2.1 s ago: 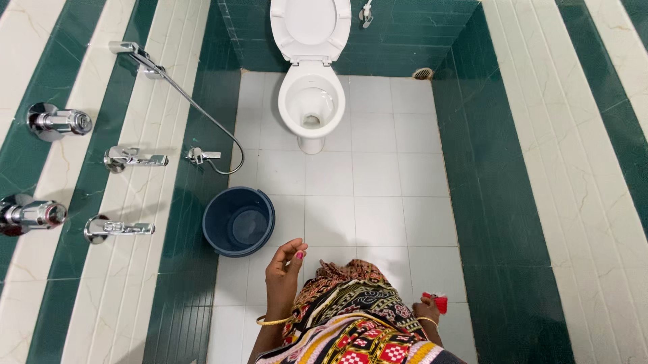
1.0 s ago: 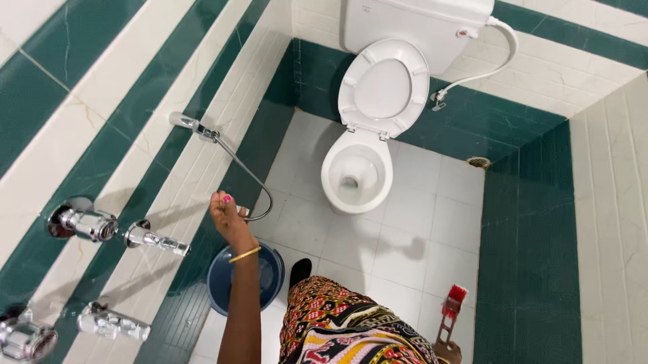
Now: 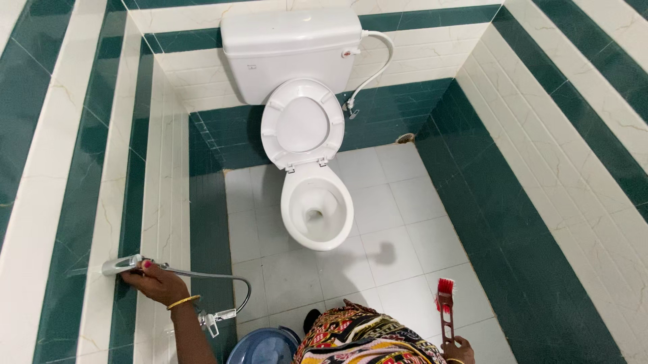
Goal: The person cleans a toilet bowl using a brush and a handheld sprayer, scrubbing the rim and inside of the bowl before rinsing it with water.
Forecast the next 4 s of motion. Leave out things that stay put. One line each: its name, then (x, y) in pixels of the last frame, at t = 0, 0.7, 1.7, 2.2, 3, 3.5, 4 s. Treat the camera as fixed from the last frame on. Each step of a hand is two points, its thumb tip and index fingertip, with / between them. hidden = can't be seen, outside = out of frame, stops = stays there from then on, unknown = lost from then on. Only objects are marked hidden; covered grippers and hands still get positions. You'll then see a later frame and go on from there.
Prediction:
red toilet brush: (446, 309) (454, 326) (456, 322) (453, 318) (453, 320) (455, 318) (450, 279)
chrome handheld sprayer: (134, 264) (282, 206) (288, 173) (280, 154) (278, 154) (284, 152) (279, 161)
left hand: (140, 263)/(122, 262) (274, 215)/(279, 197) (290, 185)/(286, 164) (283, 163)/(278, 142) (280, 165)/(276, 146) (287, 165)/(283, 144) (282, 172)/(276, 152)
right hand: (440, 339)/(455, 335) (454, 344)/(465, 343) (453, 344)/(454, 345) (453, 345)/(460, 346) (453, 346)/(461, 344) (459, 343)/(464, 343) (454, 311)/(462, 312)

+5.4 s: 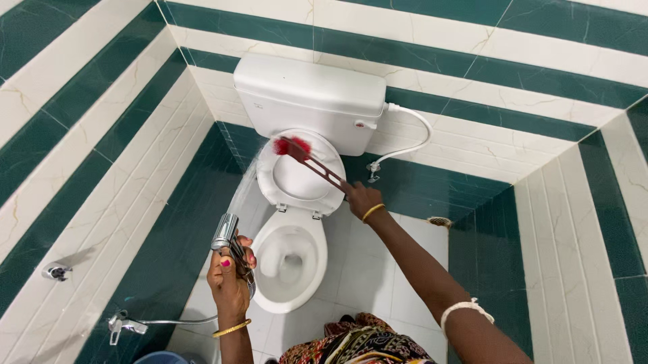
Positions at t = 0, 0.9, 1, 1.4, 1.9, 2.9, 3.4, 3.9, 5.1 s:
red toilet brush: (315, 165) (334, 160) (341, 166) (329, 161) (328, 163) (340, 179) (333, 169) (302, 148) (315, 197)
chrome handheld sprayer: (232, 245) (253, 226) (256, 223) (266, 213) (267, 213) (269, 230) (265, 231) (263, 237) (261, 243)
left hand: (222, 257)/(234, 233) (245, 235)/(255, 219) (249, 230)/(261, 217) (259, 223)/(273, 213) (261, 221)/(276, 217) (262, 237)/(272, 223) (257, 240)/(271, 229) (255, 248)/(266, 230) (254, 254)/(269, 239)
right hand: (350, 199)/(343, 180) (377, 203)/(373, 184) (381, 208)/(376, 189) (371, 202)/(366, 183) (367, 206)/(363, 187) (373, 218)/(372, 199) (369, 210)/(366, 191) (339, 181)/(334, 165) (342, 225)/(341, 209)

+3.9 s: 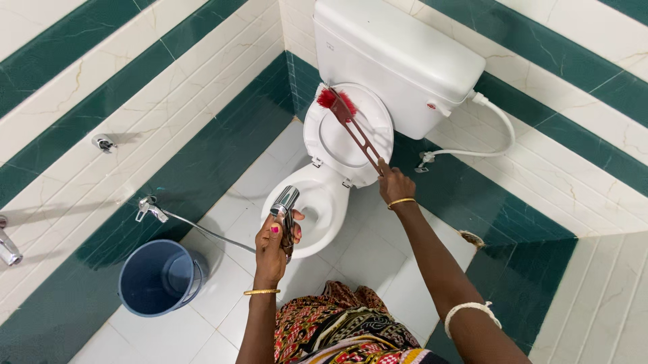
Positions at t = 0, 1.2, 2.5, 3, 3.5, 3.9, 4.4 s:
red toilet brush: (354, 129) (347, 182) (372, 211) (401, 226) (469, 312) (481, 320) (433, 300)
chrome handheld sprayer: (286, 212) (282, 216) (278, 229) (241, 275) (218, 325) (228, 344) (236, 361)
left hand: (274, 222)/(291, 205) (271, 226)/(290, 215) (270, 237)/(285, 225) (229, 288)/(251, 269) (200, 343)/(228, 307) (214, 363)/(235, 323) outside/(241, 346)
right hand: (378, 177)/(380, 159) (362, 221)/(368, 205) (381, 260)/(390, 245) (396, 294)/(406, 278) outside/(453, 360) outside outside/(435, 356)

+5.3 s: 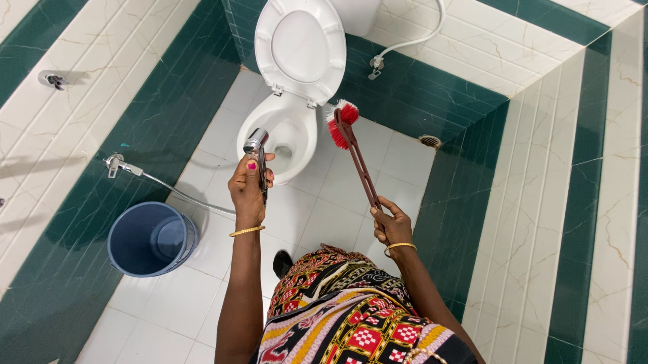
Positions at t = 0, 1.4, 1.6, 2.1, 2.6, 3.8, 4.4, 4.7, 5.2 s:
red toilet brush: (357, 158) (354, 161) (354, 161) (356, 160) (357, 160) (339, 162) (307, 169) (309, 167) (293, 156)
chrome handheld sprayer: (258, 154) (220, 195) (214, 186) (221, 191) (264, 195) (239, 194) (90, 98) (45, 74) (37, 77)
left hand: (252, 160)/(260, 147) (217, 200)/(220, 188) (211, 190)/(215, 179) (218, 197)/(221, 186) (260, 202)/(263, 192) (257, 202)/(237, 187) (112, 106)/(96, 92) (67, 82)/(44, 67) (56, 83)/(38, 73)
right hand: (371, 211)/(376, 199) (370, 211)/(375, 199) (370, 211)/(376, 199) (371, 211)/(377, 199) (372, 211)/(378, 199) (361, 199)/(364, 191) (315, 213)/(325, 206) (308, 208)/(321, 205) (292, 197)/(307, 193)

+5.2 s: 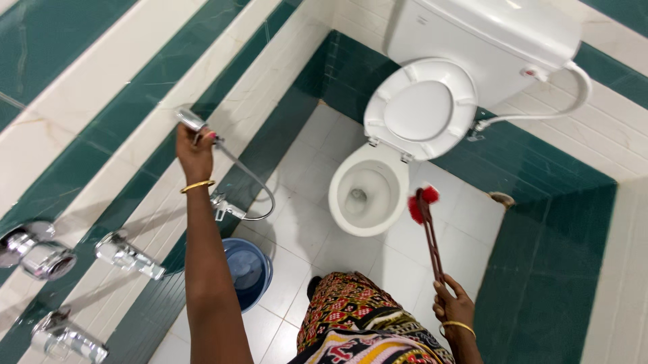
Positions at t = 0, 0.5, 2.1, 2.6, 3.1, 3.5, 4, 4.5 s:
red toilet brush: (430, 235) (432, 237) (390, 170) (368, 180) (369, 173) (367, 226) (358, 198) (404, 220)
chrome handheld sprayer: (196, 125) (193, 129) (221, 127) stops
left hand: (214, 133)/(200, 123) (204, 149)/(192, 138) unknown
right hand: (435, 282)/(442, 276) (433, 286)/(441, 278) (386, 195)/(391, 187) (377, 216)/(379, 205) (375, 210)/(376, 200) (376, 258)/(379, 247) (358, 214)/(357, 216) (417, 247)/(417, 244)

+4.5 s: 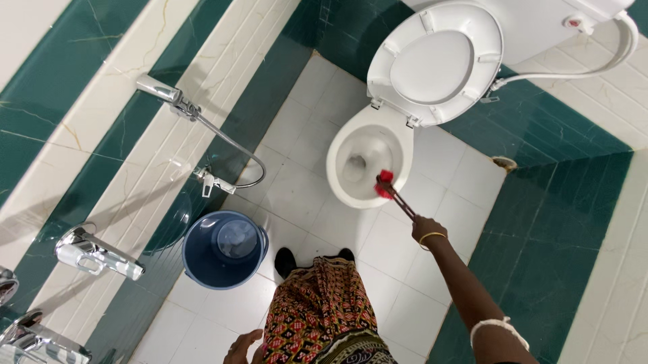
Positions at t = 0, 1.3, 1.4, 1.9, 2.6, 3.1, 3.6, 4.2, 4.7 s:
red toilet brush: (397, 197) (407, 202) (411, 200) (396, 217) (425, 215) (448, 171) (427, 127) (425, 125) (408, 151)
left hand: (263, 339)/(259, 327) (384, 335)/(390, 335) (387, 337)/(393, 334) (380, 337)/(378, 332) (360, 335)/(361, 323) (405, 300)/(400, 288) (414, 295)/(407, 286) (412, 297)/(405, 289) (414, 303)/(412, 299)
right hand: (411, 226)/(411, 222) (424, 234)/(424, 221) (426, 232)/(427, 220) (412, 246)/(413, 239) (434, 251)/(433, 240) (462, 206)/(460, 194) (455, 157)/(447, 147) (456, 155)/(446, 145) (437, 180)/(428, 167)

